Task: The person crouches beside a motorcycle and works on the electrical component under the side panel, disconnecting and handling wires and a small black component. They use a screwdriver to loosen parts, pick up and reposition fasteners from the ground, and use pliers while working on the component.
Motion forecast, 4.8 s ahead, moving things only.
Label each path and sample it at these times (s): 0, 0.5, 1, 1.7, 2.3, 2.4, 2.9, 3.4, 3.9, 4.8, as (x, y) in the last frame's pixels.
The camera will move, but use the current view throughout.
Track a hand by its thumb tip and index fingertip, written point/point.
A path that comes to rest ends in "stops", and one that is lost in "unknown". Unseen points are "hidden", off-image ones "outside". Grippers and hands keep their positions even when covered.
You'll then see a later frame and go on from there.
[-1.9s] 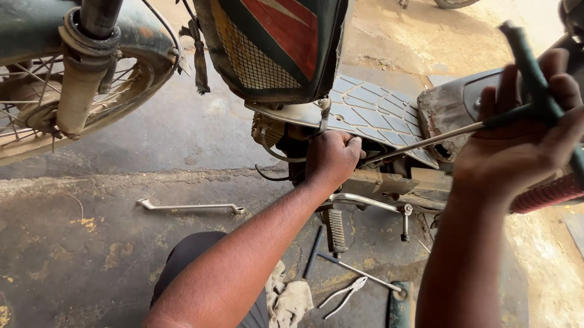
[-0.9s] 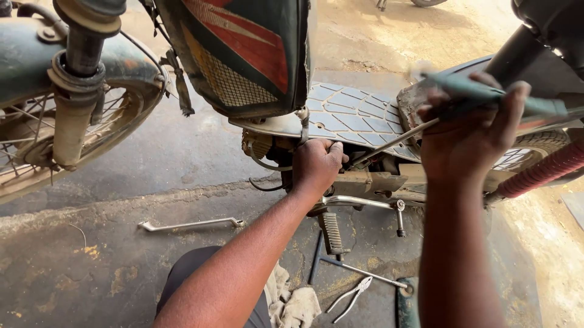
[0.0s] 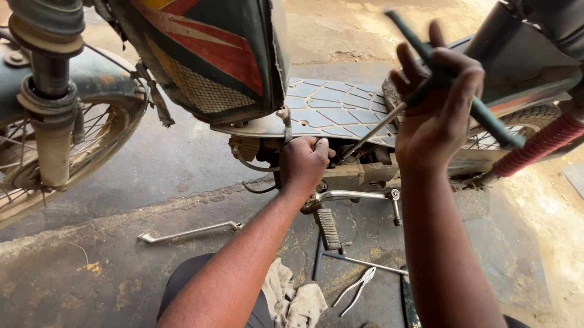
green T-handle socket wrench: (406, 105) (430, 110) (423, 108) (429, 132) (448, 139) (441, 135) (434, 137) (440, 129) (427, 141) (420, 130)
left hand: (324, 139)/(329, 154) (324, 139)/(328, 155) (324, 140)/(329, 153) (326, 144)/(330, 153) (331, 153)/(335, 162) (330, 154)/(334, 163) (331, 154)/(337, 164) (331, 157)/(336, 167) (328, 154)/(332, 164) (329, 152)/(335, 163)
right hand: (441, 83)/(414, 68) (446, 63)/(422, 49) (499, 81)/(473, 54) (456, 69)/(459, 71) (495, 101)/(468, 77) (476, 90)/(448, 62) (442, 82)/(446, 62) (483, 89)/(445, 75) (438, 87)/(445, 75) (425, 77)/(424, 73)

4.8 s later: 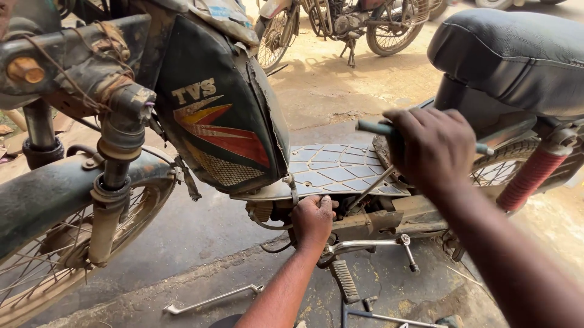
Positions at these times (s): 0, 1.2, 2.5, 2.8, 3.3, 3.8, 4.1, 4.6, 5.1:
green T-handle socket wrench: (392, 169) (411, 174) (436, 179) (461, 199) (480, 260) (372, 296) (376, 289) stops
black ignition coil with wires: hidden hidden (325, 200) (340, 200) (338, 206) (333, 242) (337, 246) (341, 251) (338, 251)
left hand: (327, 195)/(334, 204) (326, 193)/(332, 198) (339, 201)/(329, 195) (351, 207)/(345, 196) (350, 216)/(349, 197) (359, 256)/(342, 241) (361, 263)/(344, 243) (361, 269)/(348, 245) (360, 270)/(343, 244)
right hand: (384, 128)/(386, 124) (407, 139)/(412, 125) (443, 138)/(410, 148) (464, 174)/(435, 182) (475, 231)/(460, 244) (366, 288)/(372, 291) (374, 259)/(376, 247) (369, 261)/(369, 246) (378, 252)/(372, 247)

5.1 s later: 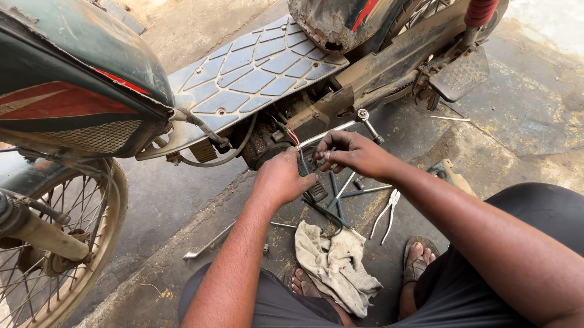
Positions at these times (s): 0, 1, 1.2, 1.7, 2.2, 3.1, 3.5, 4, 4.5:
black ignition coil with wires: (302, 166) (312, 161) (309, 165) (298, 165) (298, 165) (290, 165) (285, 172) (283, 172) (280, 166)
left hand: (315, 180)/(294, 161) (318, 159)/(310, 155) (321, 165)/(311, 160) (291, 141)/(280, 139) (274, 132)/(270, 129) (270, 123)/(277, 128) (278, 124)/(278, 133) (268, 126)/(273, 129) (273, 126)/(275, 131)
right hand: (326, 156)/(321, 153) (331, 153)/(329, 151) (324, 150)/(325, 153) (356, 182)/(358, 181) (352, 168)/(358, 164) (283, 145)/(286, 131) (279, 152)/(283, 161) (284, 149)/(282, 146) (285, 142)/(286, 155)

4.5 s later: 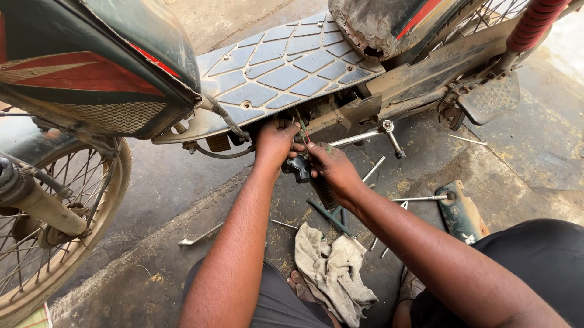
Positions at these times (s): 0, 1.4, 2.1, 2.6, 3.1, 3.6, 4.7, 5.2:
black ignition coil with wires: (299, 167) (344, 231) (357, 197) (362, 189) (361, 193) (356, 195) hidden hidden
green-handled screwdriver: (287, 225) (287, 225) (287, 225) (287, 225) (287, 225) (287, 225) (374, 190) (364, 162)
left hand: (297, 124)/(297, 129) (273, 134)/(265, 135) (268, 149)/(255, 147) (275, 149)/(264, 150) (282, 154)/(269, 154) (292, 158)/(280, 154) (330, 148)/(320, 148) (354, 125)/(359, 133)
right hand: (310, 143)/(308, 157) (340, 219)/(361, 218) (345, 203)/(355, 199) (364, 191)/(372, 186) (359, 198)/(361, 191) (335, 238)/(330, 227) (382, 203)/(378, 189) (376, 175)/(377, 154)

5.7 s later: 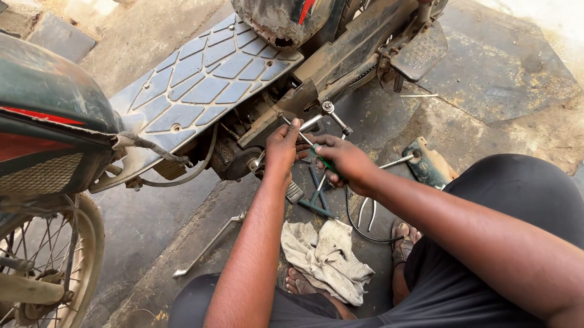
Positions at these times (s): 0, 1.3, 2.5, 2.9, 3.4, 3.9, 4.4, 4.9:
left hand: (296, 120)/(303, 124) (296, 128)/(306, 130) (297, 132)/(304, 130) stops
right hand: (318, 150)/(310, 141) (319, 164)/(323, 146) (312, 166)/(320, 150) (310, 170)/(319, 151) (318, 165)/(325, 166) (318, 169)/(324, 159) (320, 166)/(323, 151) (320, 166)/(321, 160)

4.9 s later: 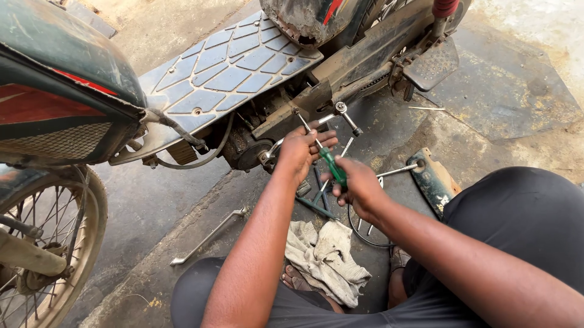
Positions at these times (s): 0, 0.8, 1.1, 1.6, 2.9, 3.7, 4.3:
green-handled screwdriver: (326, 155) (327, 155) (327, 159) (320, 180) hidden (303, 200) (302, 196)
left hand: (314, 129)/(320, 126) (306, 123)/(309, 125) (299, 115)/(304, 121) (297, 122)/(301, 133) (290, 173)/(297, 174) (285, 183)/(288, 181) (289, 179)/(291, 186)
right hand: (331, 163)/(332, 158) (329, 171)/(336, 158) (333, 173)/(337, 163) (325, 189)/(331, 182) (303, 194)/(309, 190) (305, 204)/(306, 197) (306, 203)/(311, 201)

